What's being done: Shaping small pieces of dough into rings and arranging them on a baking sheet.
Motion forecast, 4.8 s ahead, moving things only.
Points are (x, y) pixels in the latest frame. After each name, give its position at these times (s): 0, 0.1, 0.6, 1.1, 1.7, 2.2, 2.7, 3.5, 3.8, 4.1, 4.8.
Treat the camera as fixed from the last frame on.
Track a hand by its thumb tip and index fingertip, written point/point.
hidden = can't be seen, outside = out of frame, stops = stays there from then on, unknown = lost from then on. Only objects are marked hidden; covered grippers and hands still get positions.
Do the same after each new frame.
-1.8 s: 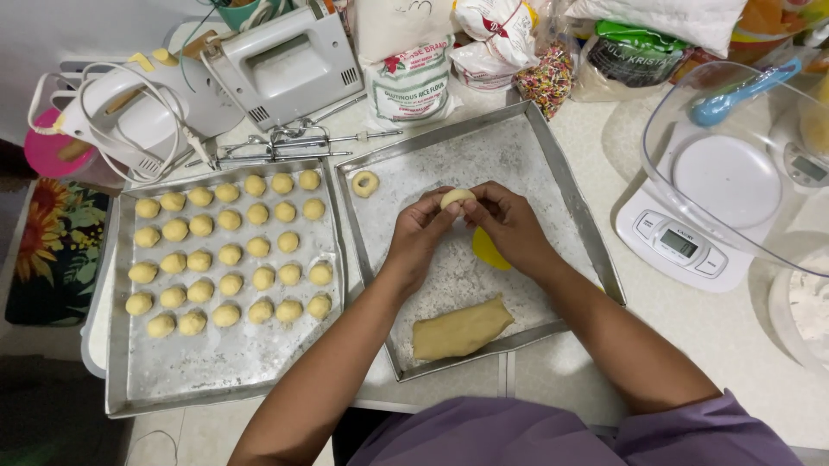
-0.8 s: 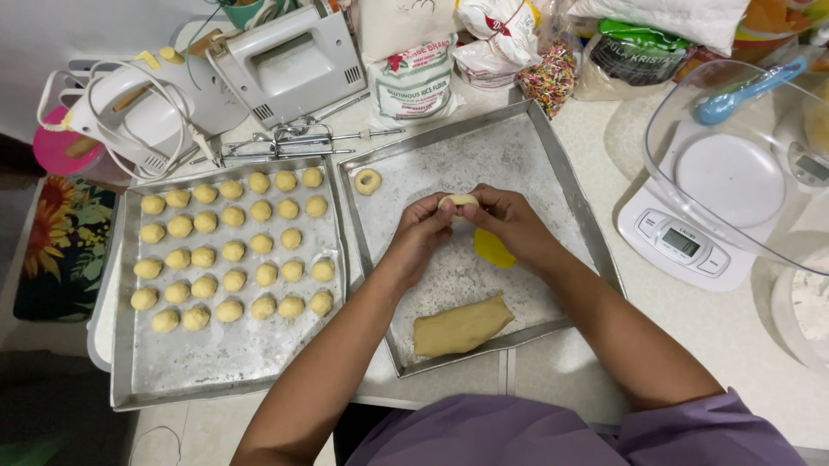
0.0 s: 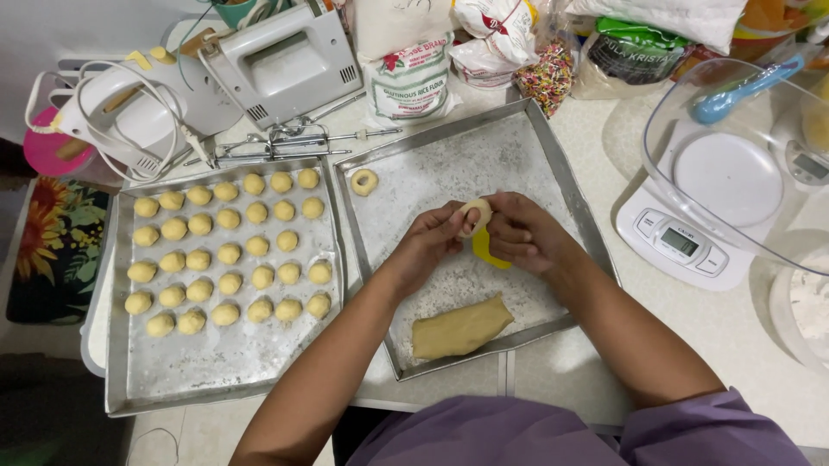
pale yellow dough ring: (474, 215) (468, 211) (463, 209) (464, 212) (462, 211) (460, 204) (461, 200) (458, 215) (464, 217) (454, 212) (456, 222)
left hand: (464, 209)/(469, 230) (452, 202)/(464, 219) (440, 191)/(463, 208) (448, 196)/(469, 213) (445, 203)/(464, 227) (453, 204)/(471, 226) (441, 199)/(473, 213) (452, 202)/(467, 215) (454, 200)/(471, 222) (434, 197)/(454, 215) (451, 211)/(454, 229)
right hand: (497, 198)/(470, 214) (492, 200)/(476, 215) (480, 202)/(475, 219) (464, 206)/(459, 196) (471, 201)/(461, 187) (466, 208)/(455, 199) (463, 210)/(457, 205) (460, 210)/(461, 198) (478, 193)/(463, 189) (453, 208)/(445, 201) (461, 212)/(456, 222)

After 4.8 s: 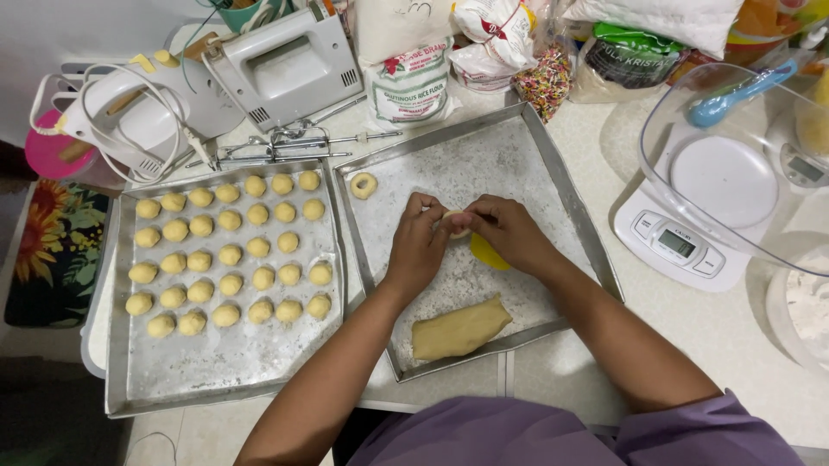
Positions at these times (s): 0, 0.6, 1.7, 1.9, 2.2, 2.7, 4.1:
pale yellow dough ring: (456, 224) (457, 217) (460, 208) (453, 207) (460, 208) (458, 203) (463, 214)
left hand: (451, 212)/(454, 230) (442, 190)/(458, 218) (444, 204)/(467, 216) (445, 203)/(467, 221) (450, 205)/(472, 229) (440, 205)/(467, 213) (456, 200)/(464, 227)
right hand: (461, 214)/(456, 224) (468, 202)/(468, 226) (469, 203)/(460, 195) (461, 212)/(456, 203) (470, 209)/(464, 210) (471, 211)/(463, 209) (471, 207)/(466, 191)

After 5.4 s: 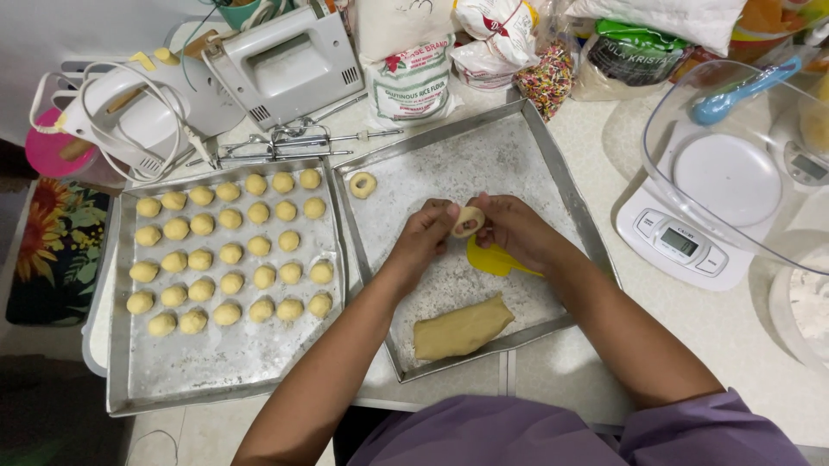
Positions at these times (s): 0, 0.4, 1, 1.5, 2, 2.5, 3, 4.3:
pale yellow dough ring: (468, 221) (470, 225) (467, 204) (464, 211) (460, 201) (457, 205) (467, 216) (460, 216)
left hand: (458, 202)/(461, 227) (462, 206)/(468, 231) (458, 204)/(467, 221) (451, 199)/(464, 222) (456, 205)/(452, 246) (454, 207)/(448, 250) (464, 210)/(471, 228) (445, 197)/(461, 221)
right hand: (477, 195)/(463, 221) (472, 200)/(470, 224) (465, 209)/(469, 197) (468, 205)/(461, 186) (468, 211)/(460, 210) (465, 209)/(459, 206) (470, 207)/(469, 195) (462, 212)/(454, 201)

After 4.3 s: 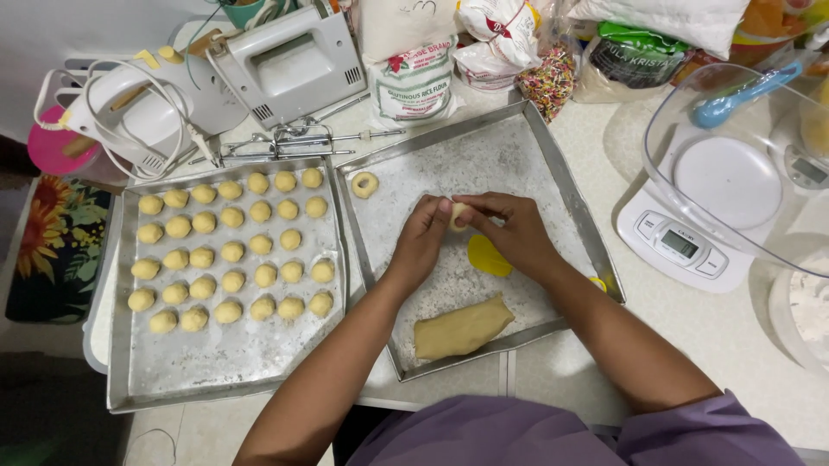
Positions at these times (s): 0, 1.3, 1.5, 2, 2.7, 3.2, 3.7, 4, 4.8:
pale yellow dough ring: (460, 216) (472, 214) (473, 220) (472, 214) (463, 204) (466, 203) (464, 187) (395, 170) (397, 174)
left hand: (445, 197)/(461, 221) (453, 205)/(464, 222) (452, 202)/(468, 219) (455, 210)/(467, 224) (450, 198)/(465, 217) (451, 200)/(465, 204) (416, 183)/(421, 172) (295, 186)/(297, 169) (323, 289)/(311, 265)
right hand: (462, 212)/(454, 201) (497, 178)/(480, 216) (485, 193)/(481, 218) (490, 181)/(476, 208) (468, 197)/(464, 202) (472, 203)/(475, 183) (464, 183)/(465, 167) (394, 168)/(392, 152) (410, 197)/(398, 174)

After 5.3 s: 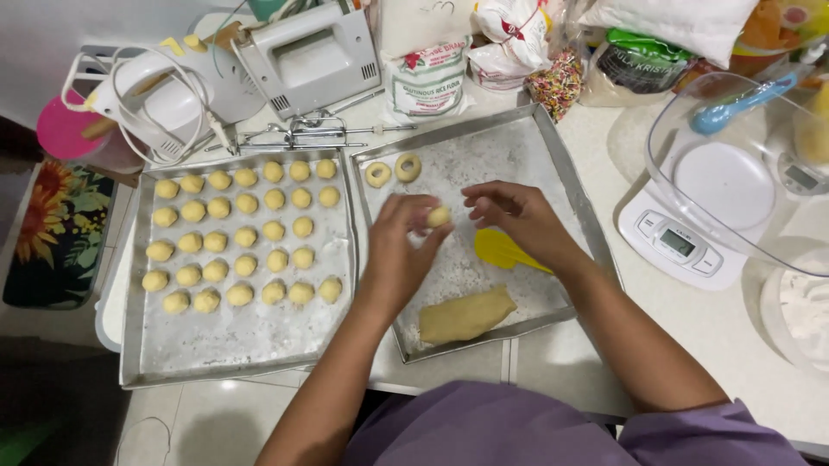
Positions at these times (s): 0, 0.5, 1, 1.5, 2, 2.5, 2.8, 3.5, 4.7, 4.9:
small pale yellow dough piece: (439, 216) (476, 197) (487, 184) (485, 182) (486, 180) (485, 181) (480, 178) (481, 177) (482, 185) (487, 184)
left hand: (451, 227)/(436, 207) (480, 193)/(479, 184) (491, 189)/(478, 186) (485, 188)/(474, 184) (488, 189)/(479, 178) (481, 186)/(479, 176) (485, 179)/(478, 171) (489, 186)/(484, 159) (478, 184)/(478, 173) (485, 184)/(486, 160)
right hand: (474, 202)/(463, 196) (484, 184)/(483, 183) (491, 183)/(483, 180) (488, 177)/(484, 171) (500, 166)/(490, 164) (491, 181)/(480, 183) (485, 178)/(482, 155) (484, 186)/(482, 163) (494, 178)/(495, 169) (499, 173)/(493, 161)

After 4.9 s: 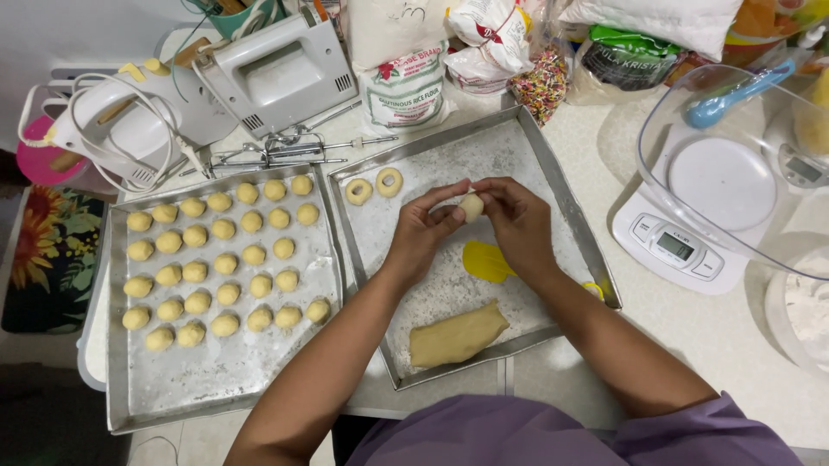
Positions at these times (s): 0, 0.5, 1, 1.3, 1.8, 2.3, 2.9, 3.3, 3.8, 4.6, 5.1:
small pale yellow dough piece: (470, 206) (464, 208) (463, 204) (467, 202) (466, 203) (464, 197) (465, 197) (464, 200) (461, 201) (448, 200) (455, 203)
left hand: (467, 208)/(467, 182) (465, 206)/(463, 191) (458, 198)/(461, 186) (460, 205)/(461, 190) (457, 199)/(457, 196) (465, 202)/(461, 190) (470, 204)/(462, 185) (468, 206)/(463, 189) (472, 208)/(462, 194) (449, 201)/(441, 190) (467, 209)/(430, 186)
right hand: (482, 195)/(474, 183) (483, 201)/(482, 193) (459, 210)/(463, 191) (459, 208)/(466, 194) (464, 210)/(465, 192) (469, 201)/(467, 188) (466, 201)/(465, 187) (468, 202)/(466, 190) (463, 205)/(464, 196) (474, 194)/(473, 184) (457, 205)/(454, 195)

